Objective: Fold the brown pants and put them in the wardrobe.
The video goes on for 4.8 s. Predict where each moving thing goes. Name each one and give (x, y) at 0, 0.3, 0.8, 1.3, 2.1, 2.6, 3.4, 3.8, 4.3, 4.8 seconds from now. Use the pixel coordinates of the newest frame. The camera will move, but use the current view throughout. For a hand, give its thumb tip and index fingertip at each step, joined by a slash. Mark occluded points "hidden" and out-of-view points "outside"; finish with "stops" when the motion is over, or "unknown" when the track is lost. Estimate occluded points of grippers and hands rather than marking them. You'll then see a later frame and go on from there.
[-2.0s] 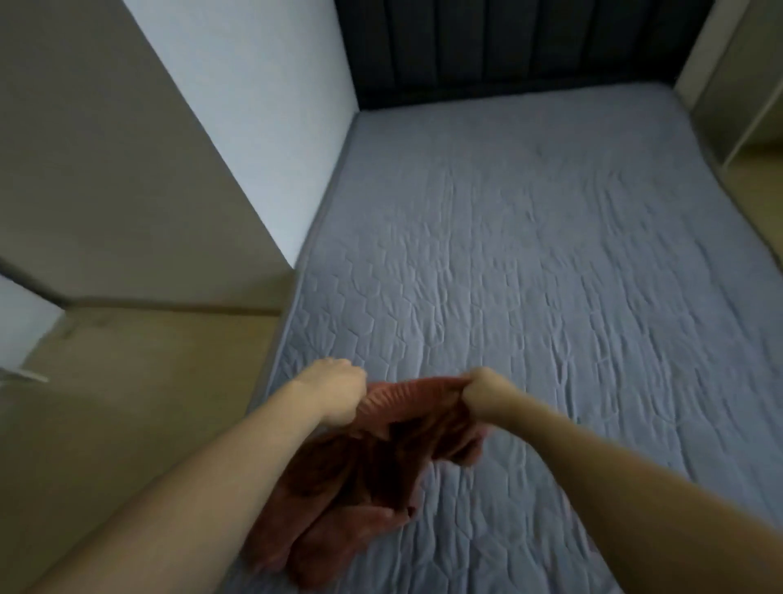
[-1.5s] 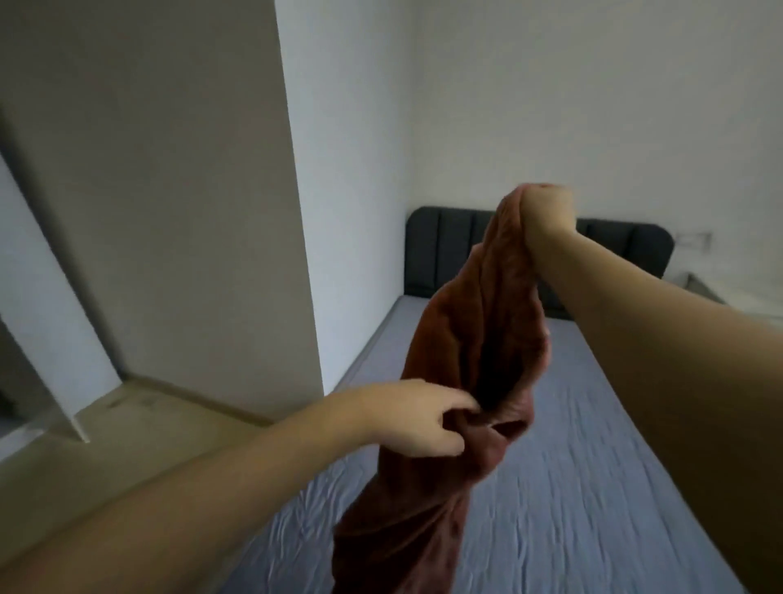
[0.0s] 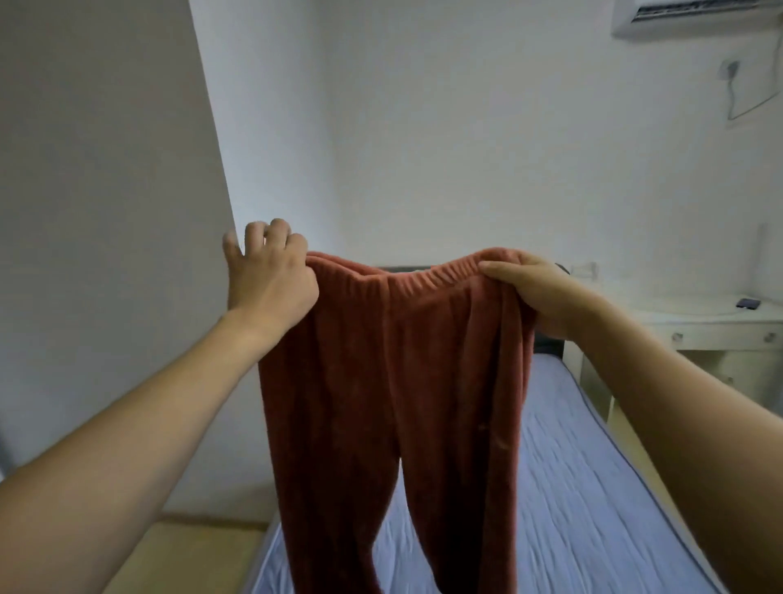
brown fleece pants: (398, 404) (385, 425) (420, 433) (435, 530) (441, 544) (442, 551) outside outside outside outside
left hand: (284, 274)/(284, 266) (263, 271)/(266, 276) (368, 332)/(366, 335) (414, 495)/(407, 479) (421, 552)/(412, 537) (419, 552)/(409, 534) outside outside outside outside
right hand: (479, 270)/(467, 273) (488, 281)/(463, 284) (480, 344)/(473, 342) (446, 505)/(451, 488) (457, 564)/(463, 545) (456, 565)/(462, 546) outside outside outside outside

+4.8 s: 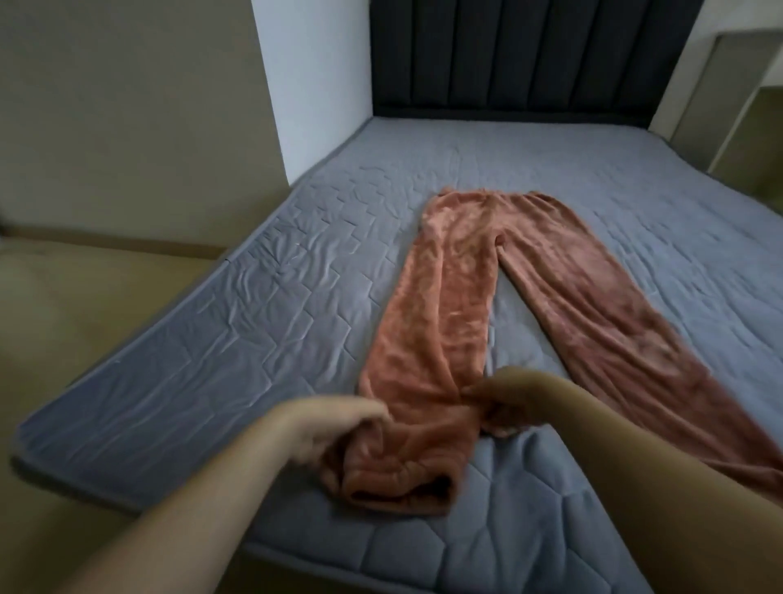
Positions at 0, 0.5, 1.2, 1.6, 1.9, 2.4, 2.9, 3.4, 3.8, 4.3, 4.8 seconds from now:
brown fleece pants: (471, 288) (499, 298) (685, 349) (681, 358) (641, 359) (546, 304) (541, 285) (564, 289) (563, 289) (583, 320) (633, 361)
left hand: (391, 428)/(388, 451) (429, 380)/(438, 375) (723, 424)/(664, 401) (705, 446)/(701, 435) (607, 338)/(568, 329) (503, 233)/(498, 237) (505, 189)/(494, 195) (583, 219)/(567, 211) (587, 213)/(574, 217) (586, 289)/(569, 265) (640, 349)/(607, 320)
right hand: (465, 401)/(474, 409) (717, 477)/(751, 482) outside outside (707, 384)/(703, 372) (563, 273)/(568, 275) (585, 268)/(571, 276) (623, 256)/(621, 252) (618, 266)/(624, 251) (616, 256)/(622, 260) (673, 329)/(689, 353)

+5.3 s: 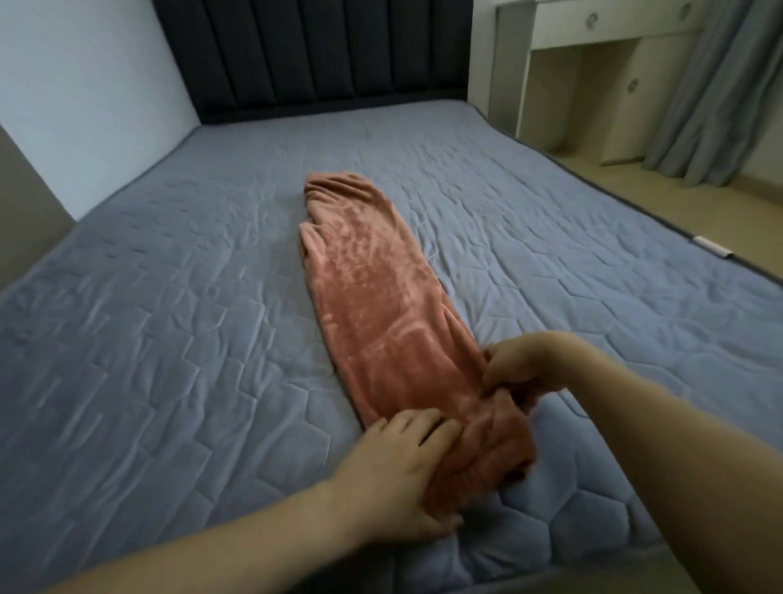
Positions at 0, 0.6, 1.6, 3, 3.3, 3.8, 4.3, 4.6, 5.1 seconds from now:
brown fleece pants: (398, 331) (342, 335) (358, 272) (352, 276) (338, 324) (358, 330) (296, 276) outside hidden
left hand: (458, 521)/(460, 420) (251, 475)/(312, 434) (319, 158)/(317, 159) (307, 326)/(312, 321) (258, 306)/(277, 302) (310, 264)/(303, 271) (218, 178)/(220, 194) unknown
right hand: (482, 392)/(478, 382) (408, 437)/(399, 422) (351, 158)/(361, 164) (391, 316)/(394, 309) (371, 281)/(376, 287) (359, 255)/(396, 266) (271, 145)/(289, 193) outside unknown

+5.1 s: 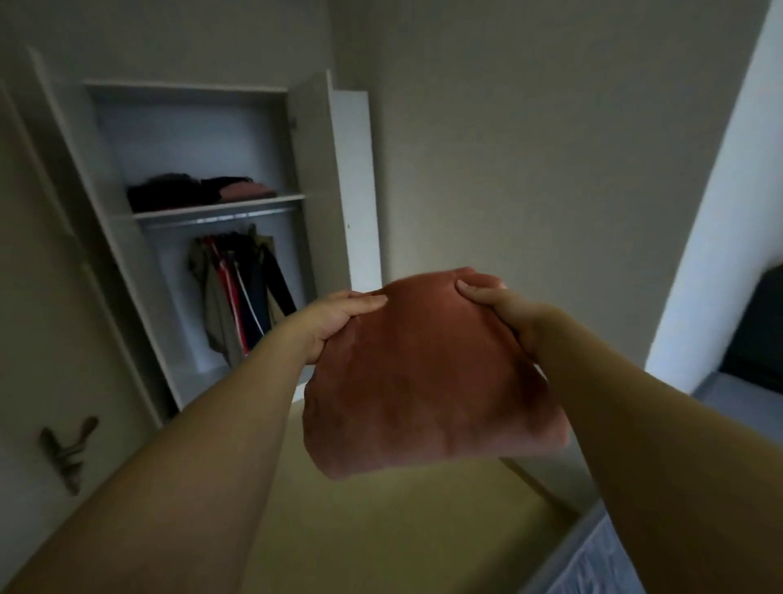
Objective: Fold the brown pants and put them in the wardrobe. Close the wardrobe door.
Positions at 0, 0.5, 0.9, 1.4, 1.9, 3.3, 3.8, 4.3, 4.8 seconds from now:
brown fleece pants: (428, 374) (276, 269) (216, 229) (232, 190) (220, 155) (220, 173) stops
white wardrobe door: (110, 245) (110, 245) (110, 245) (110, 245) (110, 245) (110, 245) (110, 245) (104, 213) (121, 207)
left hand: (391, 302)/(386, 309) (245, 228)/(242, 237) (188, 202)/(190, 209) (211, 179)/(213, 184) (199, 141)/(190, 142) (192, 151)/(188, 149) (165, 155)/(153, 142) (96, 158)/(88, 164) (110, 184)/(104, 191)
right hand: (454, 285)/(452, 298) (283, 215)/(291, 223) (219, 189)/(225, 192) (237, 161)/(241, 164) (234, 139)/(227, 139) (220, 153)/(223, 147) (193, 160)/(188, 148) (127, 143)/(103, 121) (96, 150)/(86, 146)

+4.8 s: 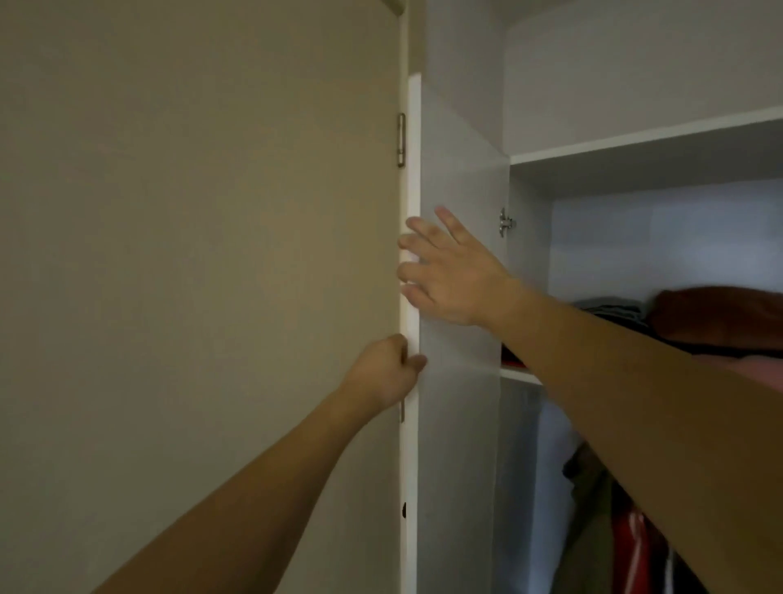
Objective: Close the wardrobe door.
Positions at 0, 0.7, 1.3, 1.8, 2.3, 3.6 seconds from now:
white wardrobe door: (459, 380) (692, 342) (647, 317) outside outside (653, 327)
left hand: (421, 352)/(405, 365) (758, 358)/(643, 315) (744, 345)/(654, 317) unknown
right hand: (407, 285)/(407, 271) (772, 302)/(733, 259) outside/(767, 259) unknown

